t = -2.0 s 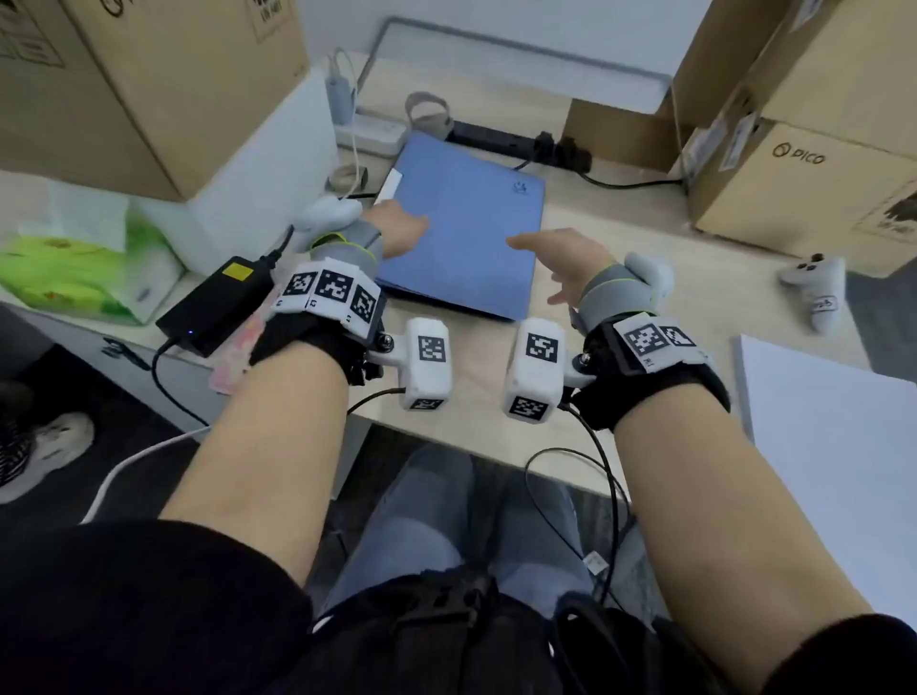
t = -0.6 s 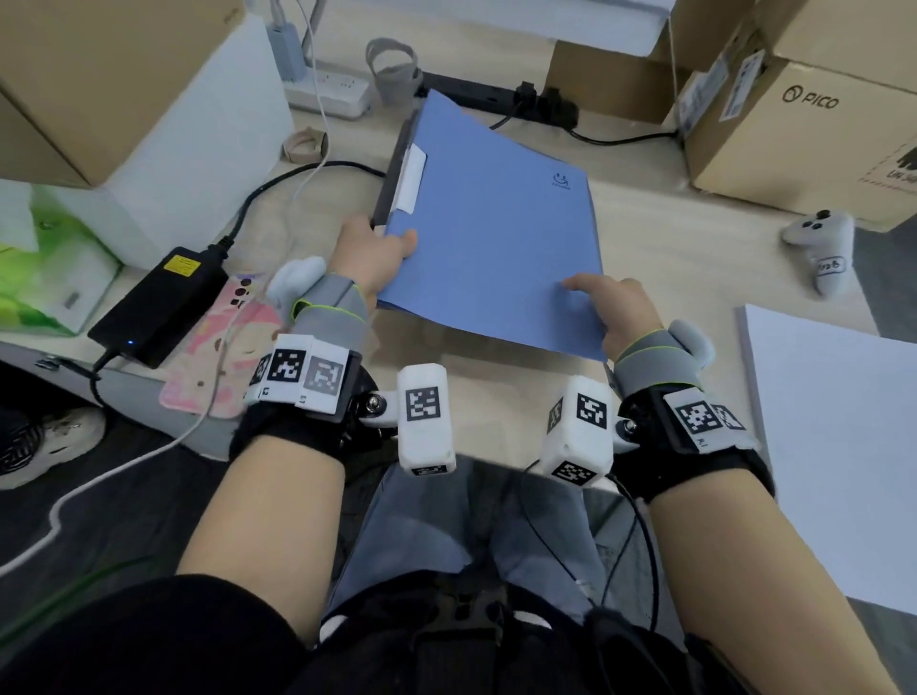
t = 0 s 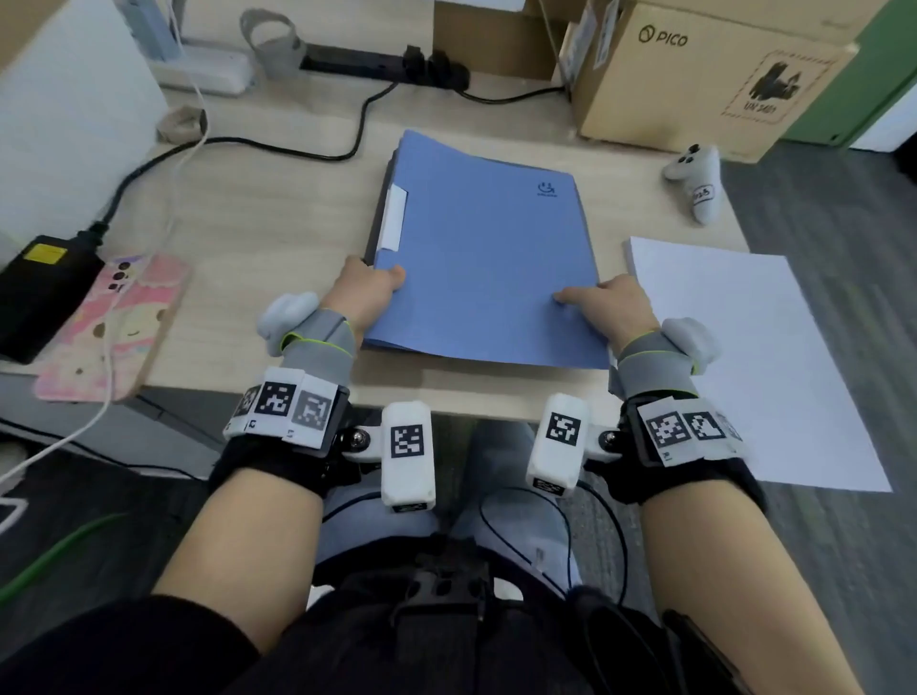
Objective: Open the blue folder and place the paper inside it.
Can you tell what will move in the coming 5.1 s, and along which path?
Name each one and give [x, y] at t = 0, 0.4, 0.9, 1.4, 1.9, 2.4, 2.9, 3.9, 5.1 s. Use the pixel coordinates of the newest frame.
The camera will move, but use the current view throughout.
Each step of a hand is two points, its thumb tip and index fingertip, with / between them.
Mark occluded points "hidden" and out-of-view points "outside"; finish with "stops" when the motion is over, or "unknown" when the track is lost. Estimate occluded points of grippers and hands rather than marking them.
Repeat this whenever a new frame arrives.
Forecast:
blue folder with white clip: [484, 255] [505, 298] [518, 304] [526, 306] [525, 291] [529, 228] [546, 253] [569, 300] [610, 289]
stack of dark notebooks: [381, 215] [406, 256] [417, 261] [426, 290] stops
left hand: [408, 268]/[380, 271] [408, 317]/[381, 312] [436, 312]/[411, 314] [437, 289]/[436, 291] [469, 275]/[455, 252] [429, 223]/[432, 176] [401, 222]/[409, 195] [494, 288]/[485, 245] [514, 291]/[509, 298]
right hand: [550, 295]/[575, 301] [585, 339]/[617, 340] [586, 335]/[618, 340] [604, 320]/[622, 328] [576, 322]/[626, 289] [630, 265]/[636, 270] [646, 282]/[643, 286] [668, 309]/[682, 333] [621, 276]/[617, 265]

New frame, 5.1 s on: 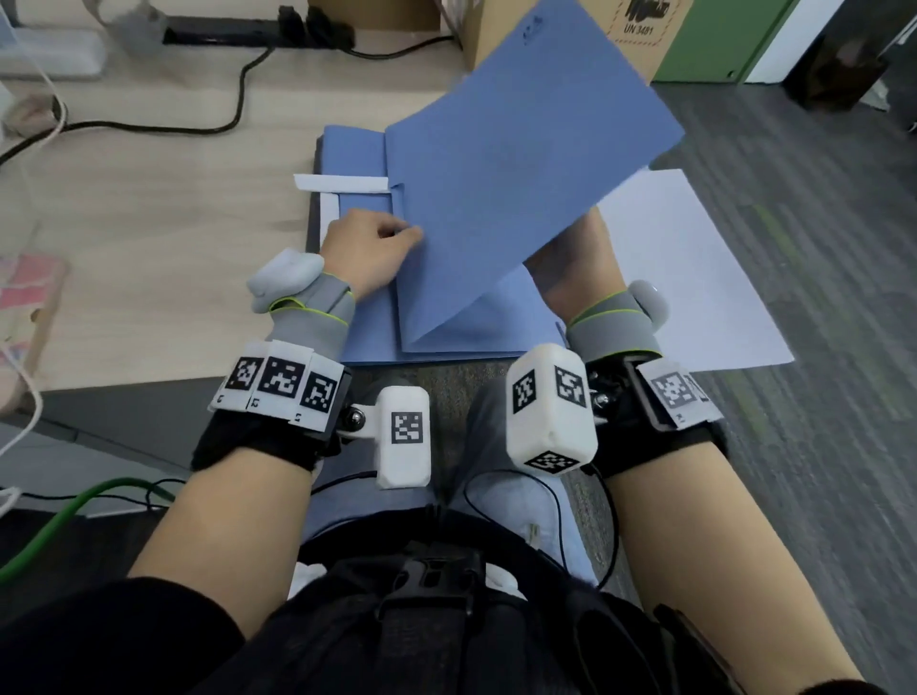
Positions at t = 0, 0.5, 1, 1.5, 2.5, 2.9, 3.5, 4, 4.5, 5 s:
blue folder with white clip: [509, 208] [420, 218] [402, 232] [412, 231] [411, 241] [402, 243] [396, 243] [396, 243] [396, 243] [407, 241]
white paper sheets: [681, 265] [681, 265] [681, 265] [681, 265] [681, 265] [681, 265] [681, 265] [667, 271] [666, 268] [655, 258]
right hand: [510, 186]/[506, 178] [319, 191]/[362, 158] [289, 263]/[359, 197] [329, 247]/[371, 187] [409, 264]/[389, 216] [437, 234]/[428, 217] [637, 240]/[629, 225] [671, 283]/[736, 285] [714, 286]/[737, 266] [664, 261]/[678, 241]

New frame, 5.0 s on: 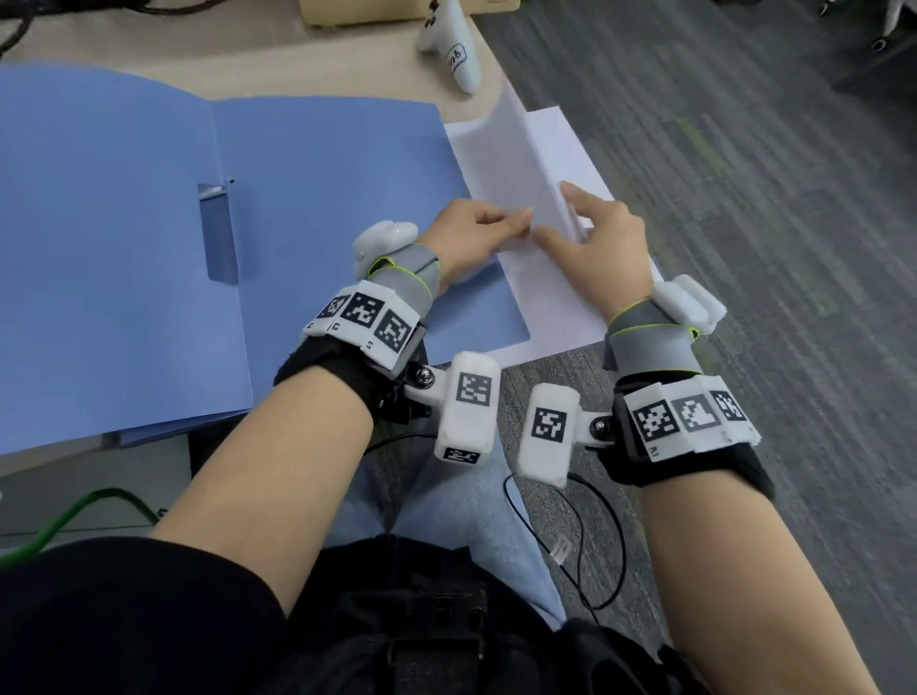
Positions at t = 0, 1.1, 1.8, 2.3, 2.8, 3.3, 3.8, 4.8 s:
blue folder with white clip: [236, 251] [233, 251] [172, 250] [172, 250] [190, 274] [183, 262] stops
white paper sheets: [527, 222] [541, 167] [377, 23] [329, 67] [331, 170] [317, 196] [318, 202] [282, 247]
left hand: [542, 211]/[532, 238] [460, 189]/[478, 181] [290, 100]/[293, 66] [284, 170]/[276, 133] [231, 230]/[223, 220] [211, 242]/[212, 223] [223, 238]/[225, 226] [221, 266]/[255, 241]
right hand: [531, 227]/[549, 197] [613, 202]/[624, 164] [518, 85]/[522, 47] [421, 148]/[442, 155] [411, 209]/[444, 199] [401, 236]/[439, 219] [400, 250]/[441, 226] [386, 245]/[365, 186]

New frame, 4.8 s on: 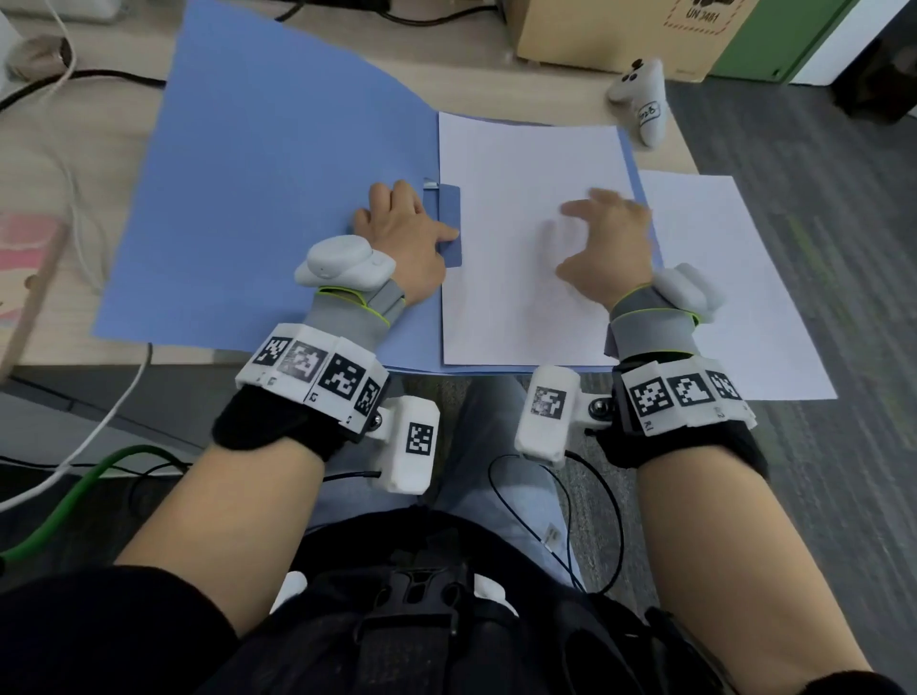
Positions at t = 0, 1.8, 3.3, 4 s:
blue folder with white clip: [415, 229] [375, 199] [567, 251] [559, 238]
left hand: [430, 240]/[456, 226] [344, 163]/[360, 164] [486, 274]/[489, 252] [471, 258]/[473, 260]
right hand: [567, 259]/[561, 204] [397, 163]/[429, 219] [724, 291]/[708, 284] [624, 226]/[649, 230]

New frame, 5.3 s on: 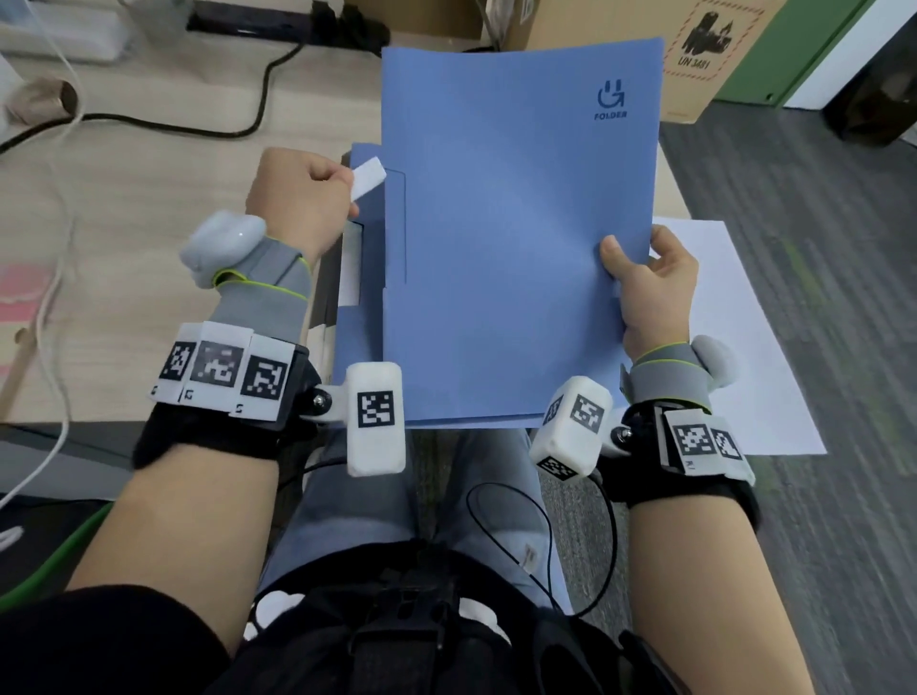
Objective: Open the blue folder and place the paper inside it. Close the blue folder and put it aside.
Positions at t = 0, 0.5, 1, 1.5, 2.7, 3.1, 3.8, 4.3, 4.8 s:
blue folder with white clip: [516, 229] [500, 202] [484, 206] [426, 223] [221, 145] stops
left hand: [340, 177]/[367, 199] [354, 183]/[368, 188] [356, 146]/[424, 167] [304, 256]/[318, 264] [110, 196]/[123, 176] [100, 186]/[130, 160] [107, 180]/[103, 180] [201, 153]/[198, 135] [337, 205]/[352, 201]
right hand: [602, 244]/[611, 230] [587, 229]/[594, 216] [573, 229]/[581, 215] [517, 225]/[521, 212] [274, 138]/[296, 129] [263, 139]/[284, 136] [263, 132]/[310, 120] [288, 127]/[281, 116] [400, 178]/[384, 169]

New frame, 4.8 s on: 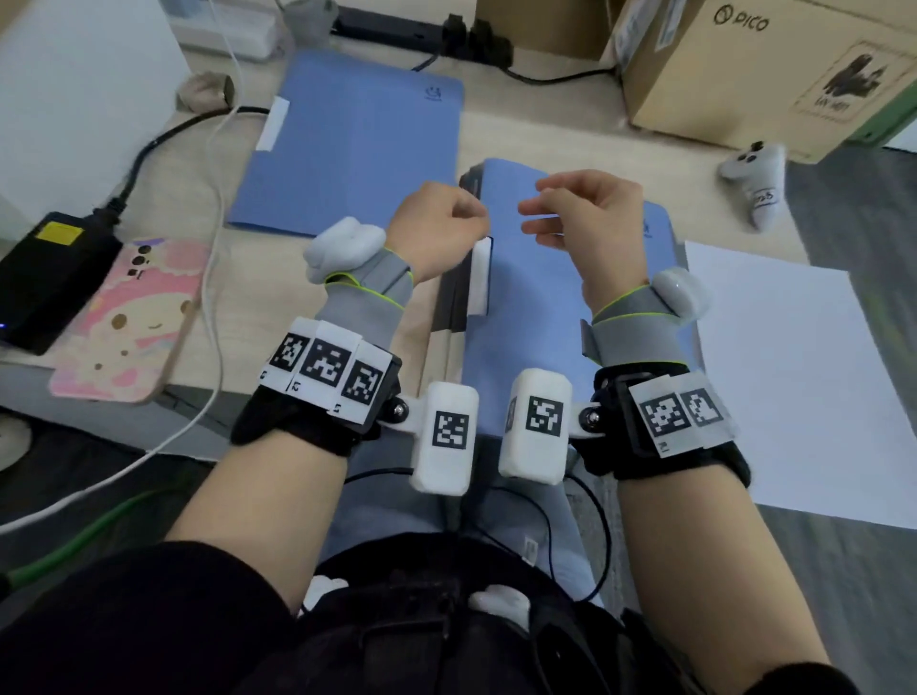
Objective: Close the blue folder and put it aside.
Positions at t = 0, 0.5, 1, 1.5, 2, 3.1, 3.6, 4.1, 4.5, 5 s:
blue folder with white clip: [559, 308] [565, 310] [585, 297] [586, 272] [589, 276] [642, 279] [671, 299] [703, 312] [739, 293] [595, 289]
left hand: [483, 218]/[491, 215] [492, 279]/[466, 283] [527, 255]/[501, 229] [493, 231]/[502, 196] [488, 232]/[499, 205] [523, 209]/[530, 225] [559, 262]/[582, 231] [557, 280]/[582, 274] [555, 285]/[575, 265] unknown
right hand: [550, 200]/[536, 190] [601, 306]/[640, 268] [603, 307]/[671, 273] [668, 279]/[691, 268] [693, 290]/[701, 284] [750, 294]/[765, 266] [762, 328]/[756, 302] [858, 329]/[822, 313] [820, 294]/[814, 287] [571, 197]/[575, 151]

